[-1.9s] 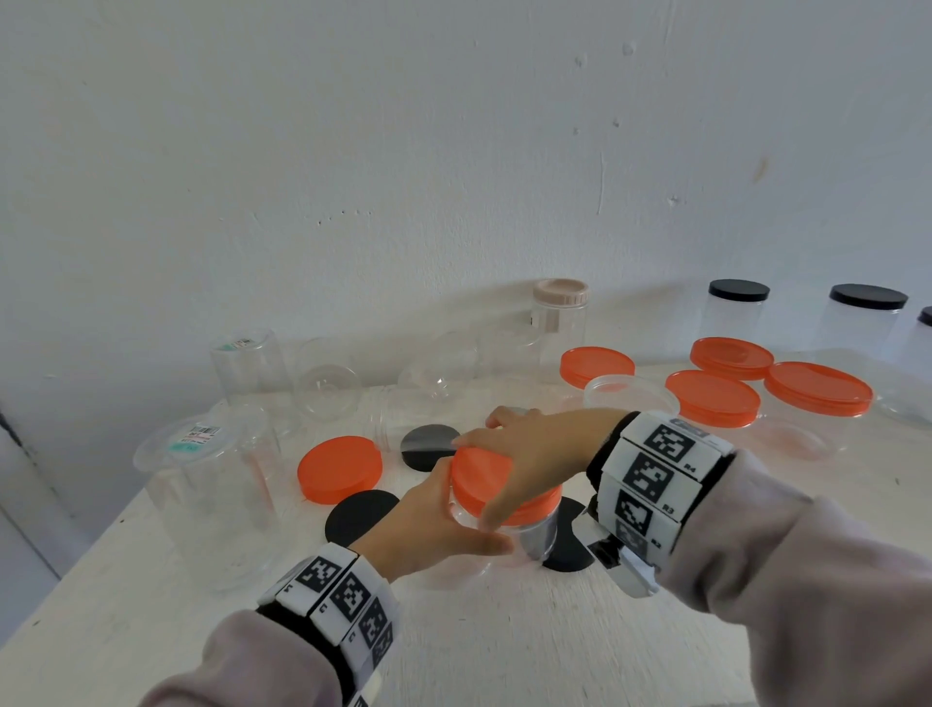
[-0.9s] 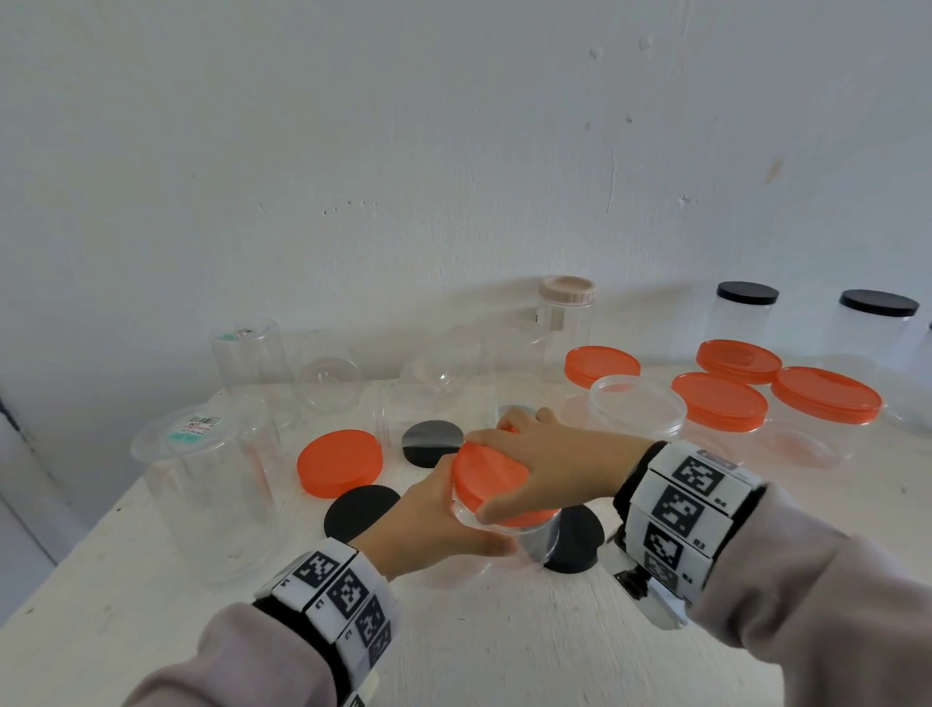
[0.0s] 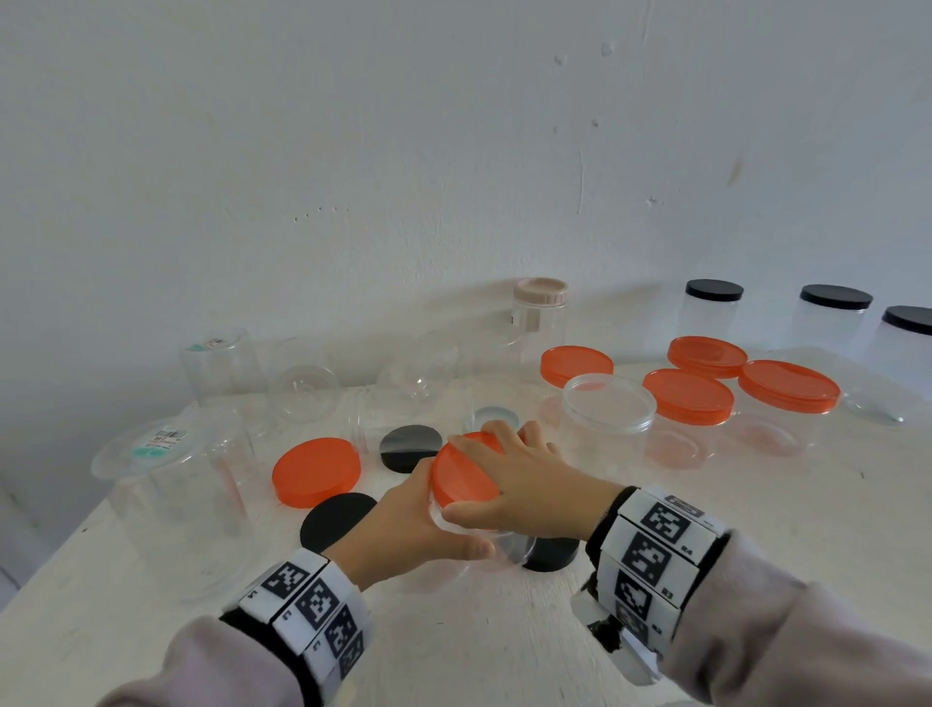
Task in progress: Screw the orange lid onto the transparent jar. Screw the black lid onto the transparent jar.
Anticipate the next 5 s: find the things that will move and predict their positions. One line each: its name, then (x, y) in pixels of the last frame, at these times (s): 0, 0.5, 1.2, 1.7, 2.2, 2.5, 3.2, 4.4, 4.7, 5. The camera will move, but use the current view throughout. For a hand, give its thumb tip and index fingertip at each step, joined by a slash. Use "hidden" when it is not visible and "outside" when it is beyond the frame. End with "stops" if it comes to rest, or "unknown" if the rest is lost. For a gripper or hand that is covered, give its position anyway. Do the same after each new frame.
orange lid: (478, 478) (505, 474) (719, 452) (708, 447) stops
wide transparent jar: (485, 526) (511, 526) (707, 496) (694, 491) stops
black lid: (338, 522) (338, 522) (350, 525) (347, 525) (352, 522) (356, 519) (336, 441) (423, 392) (422, 400) (420, 402)
tall transparent jar: (411, 421) (411, 421) (411, 421) (411, 421) (411, 421) (407, 415) (436, 406) (430, 478) stops
left hand: (497, 549)/(464, 452) (479, 546)/(451, 453) (378, 532)/(350, 467) (378, 538)/(357, 469) (368, 555)/(364, 486) (368, 557)/(368, 490) (363, 464)/(338, 403) (447, 416)/(420, 357) (448, 422)/(411, 354) (448, 425)/(404, 354)
right hand: (443, 506)/(444, 435) (471, 502)/(466, 423) (683, 473)/(671, 413) (673, 448)/(664, 393) (455, 406)/(450, 354) (419, 441)/(417, 387) (438, 459)/(453, 386) (402, 498)/(422, 412) stops

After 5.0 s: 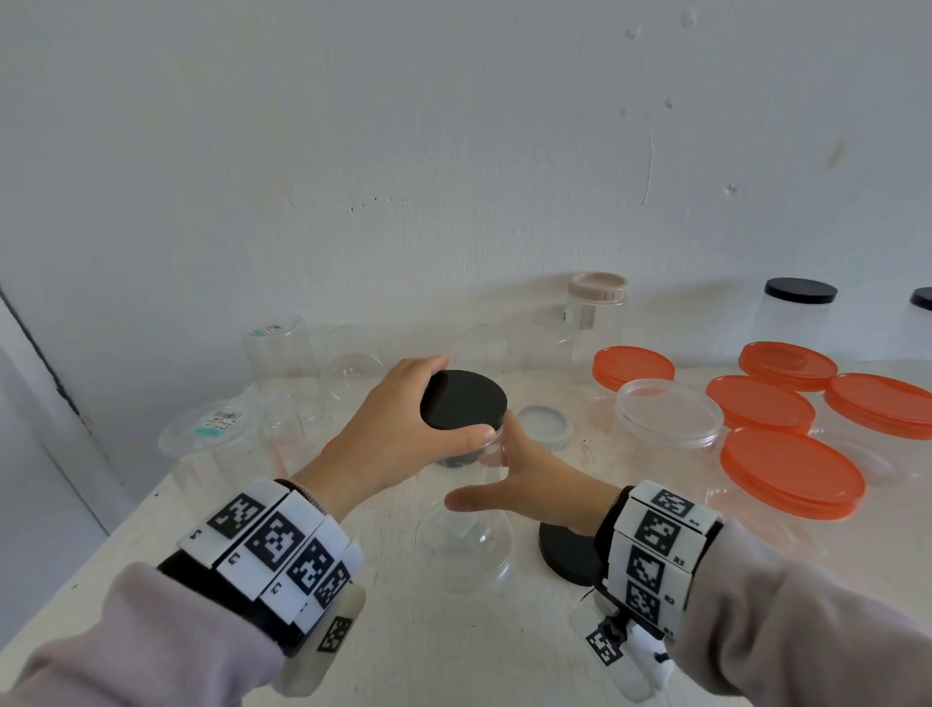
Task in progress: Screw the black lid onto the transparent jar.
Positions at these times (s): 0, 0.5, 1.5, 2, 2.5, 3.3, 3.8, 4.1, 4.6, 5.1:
left hand: (491, 427)/(450, 350) (481, 485)/(449, 395) (483, 480)/(449, 400) (484, 481)/(448, 398) (488, 482)/(456, 401) (484, 483)/(454, 408) stops
right hand: (443, 498)/(467, 406) (458, 419)/(456, 347) (452, 440)/(391, 398) (441, 447)/(397, 398) (409, 447)/(415, 398) (406, 443)/(427, 395) (408, 447)/(438, 396) (445, 458)/(404, 393) (449, 460)/(412, 387) (438, 458)/(418, 384)

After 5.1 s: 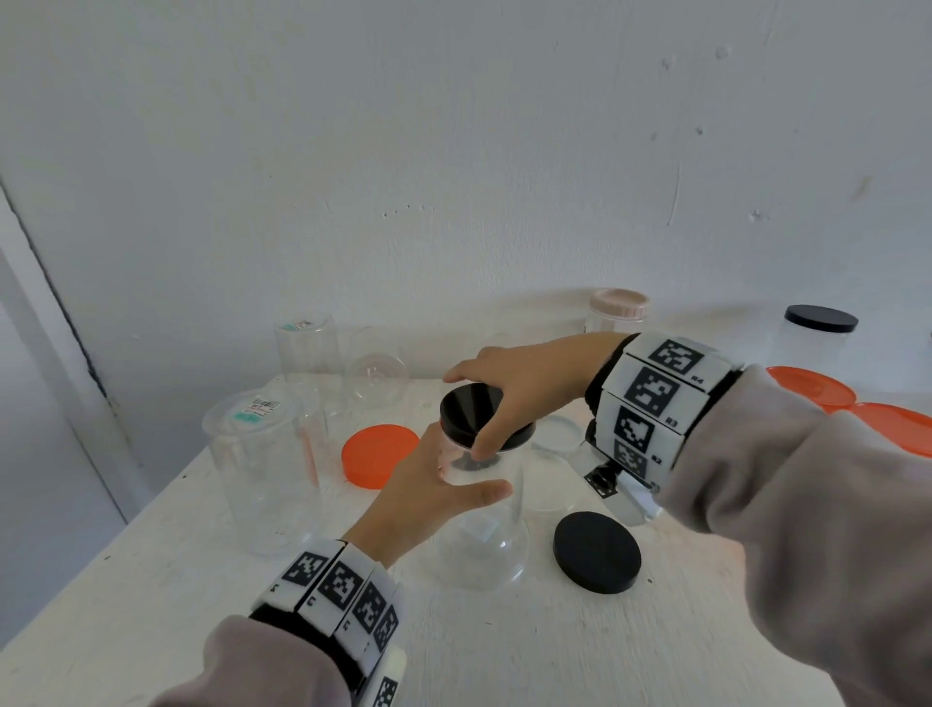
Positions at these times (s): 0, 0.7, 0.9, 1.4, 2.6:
right hand: (466, 457)/(447, 385) (457, 455)/(445, 393) (437, 445)/(463, 394) (436, 446)/(463, 400) (448, 446)/(461, 399)

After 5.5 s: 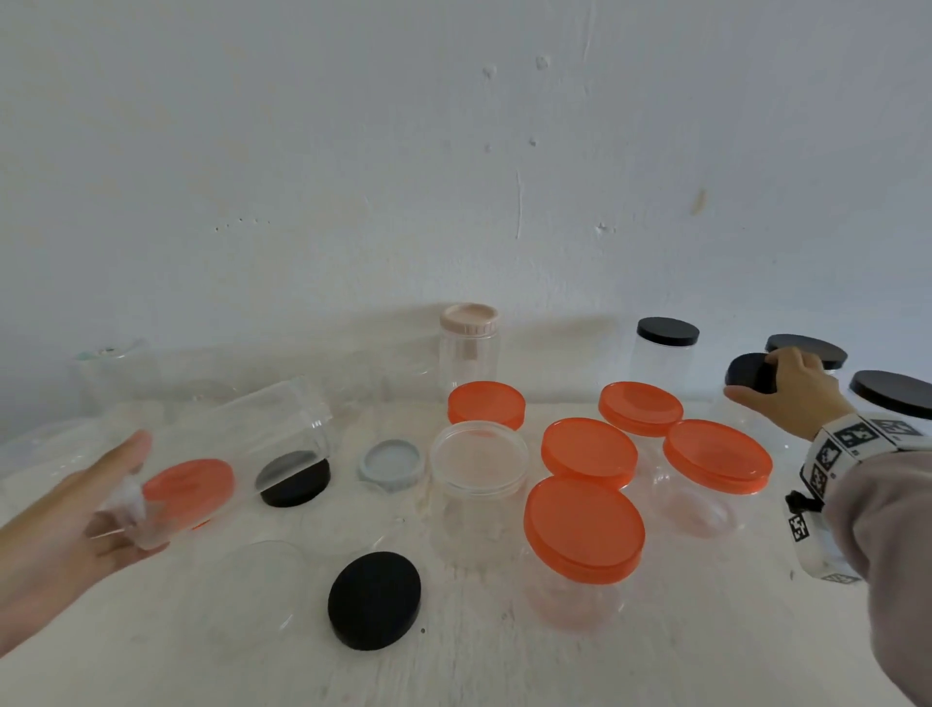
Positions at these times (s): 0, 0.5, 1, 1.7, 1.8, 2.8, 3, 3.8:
transparent jar with teal label: (226, 459) (256, 463) (220, 438) (187, 476) (184, 488) (175, 532) (147, 539) (147, 564)
black lid: (374, 599) (374, 599) (374, 599) (374, 599) (374, 599) (333, 508) (261, 431) (202, 462)
left hand: (146, 436)/(161, 460) (180, 466)/(200, 508) (186, 450)/(233, 477) (178, 476)/(230, 494) (192, 500)/(229, 500) (211, 572)/(226, 452) (214, 544)/(226, 439) (227, 537)/(230, 437)
right hand: (728, 395)/(775, 366) (749, 383)/(769, 367) (644, 382)/(659, 349) (361, 545)/(363, 485) (359, 541)/(365, 482) (283, 518)/(328, 467) (206, 450)/(250, 382) (188, 507)/(164, 441)

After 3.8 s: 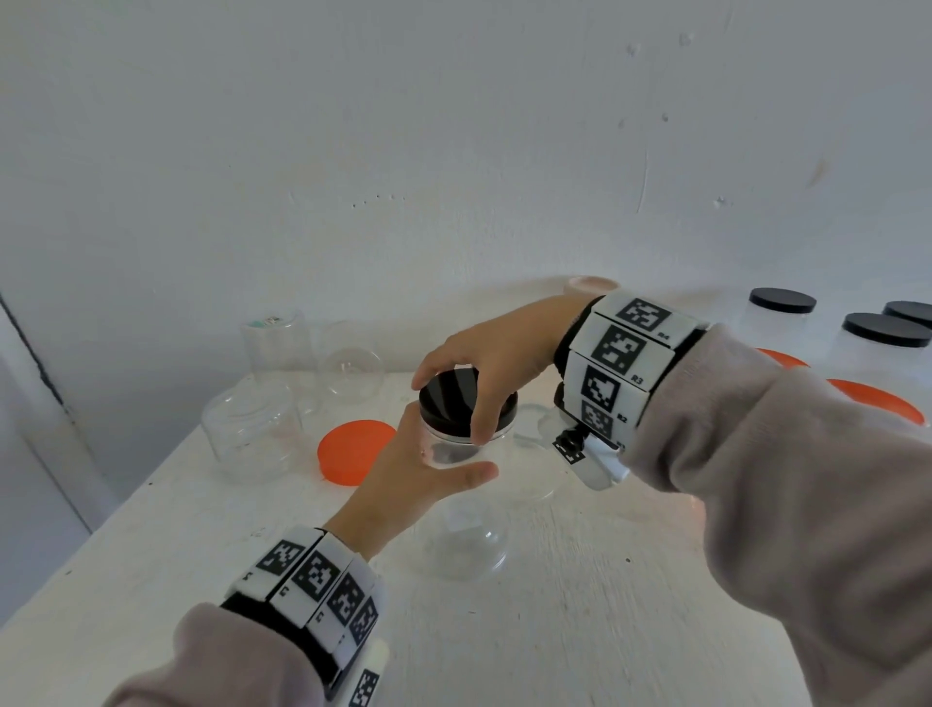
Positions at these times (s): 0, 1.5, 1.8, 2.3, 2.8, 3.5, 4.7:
right hand: (469, 441)/(414, 389) (433, 436)/(439, 382) (442, 436)/(425, 384) (448, 442)/(415, 384) (457, 447)/(405, 398) (441, 442)/(412, 391) (415, 436)/(438, 389)

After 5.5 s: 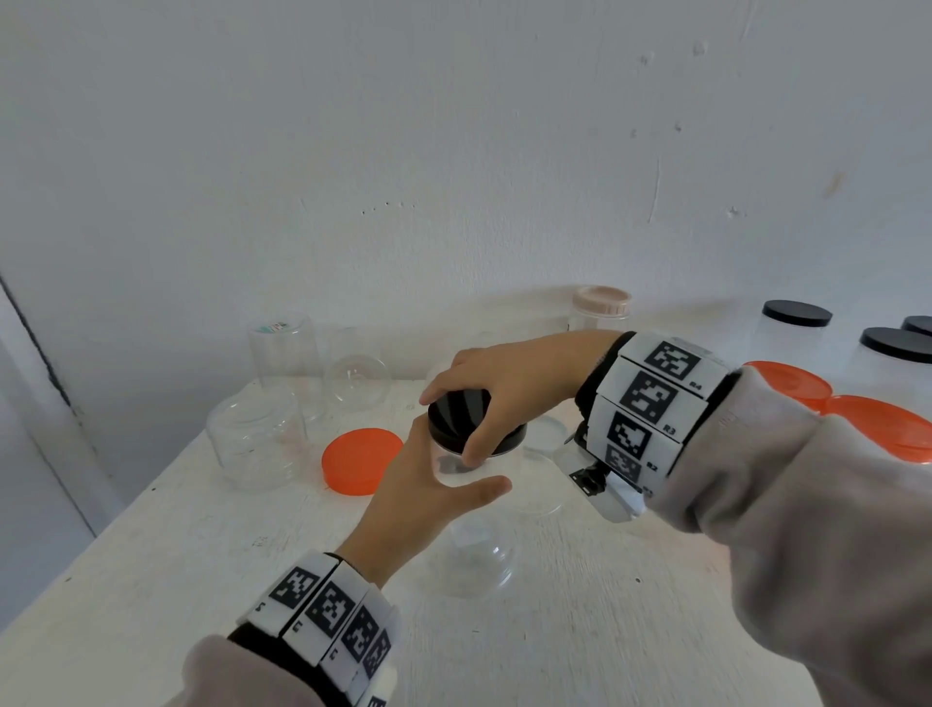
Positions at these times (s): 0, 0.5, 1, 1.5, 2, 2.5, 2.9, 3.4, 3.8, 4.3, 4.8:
transparent jar with teal label: (473, 499) (474, 500) (472, 500) (471, 499) (470, 498) (471, 499) (472, 496) (482, 496) (630, 305) (722, 348) (709, 367)
black lid: (476, 421) (476, 421) (476, 423) (473, 422) (471, 423) (471, 423) (470, 420) (478, 424) (680, 248) (729, 314) (712, 334)
clear round lid: (470, 555) (470, 555) (470, 555) (470, 555) (470, 555) (470, 555) (470, 555) (470, 555) (470, 555) (475, 539) (478, 514)
left hand: (509, 480)/(465, 408) (509, 480)/(462, 407) (509, 484)/(470, 405) (508, 483)/(467, 405) (508, 481)/(465, 407) (511, 480)/(466, 404) (509, 486)/(475, 410) (520, 487)/(479, 400) (530, 527)/(479, 442) (517, 583)/(482, 489) (522, 542)/(474, 459)
right hand: (451, 463)/(418, 403) (457, 461)/(421, 397) (427, 449)/(444, 399) (427, 448)/(451, 403) (427, 438)/(439, 395) (441, 442)/(429, 394) (441, 441)/(439, 397) (457, 448)/(450, 393) (655, 271)/(660, 223) (708, 334)/(721, 294) (695, 346)/(705, 327)

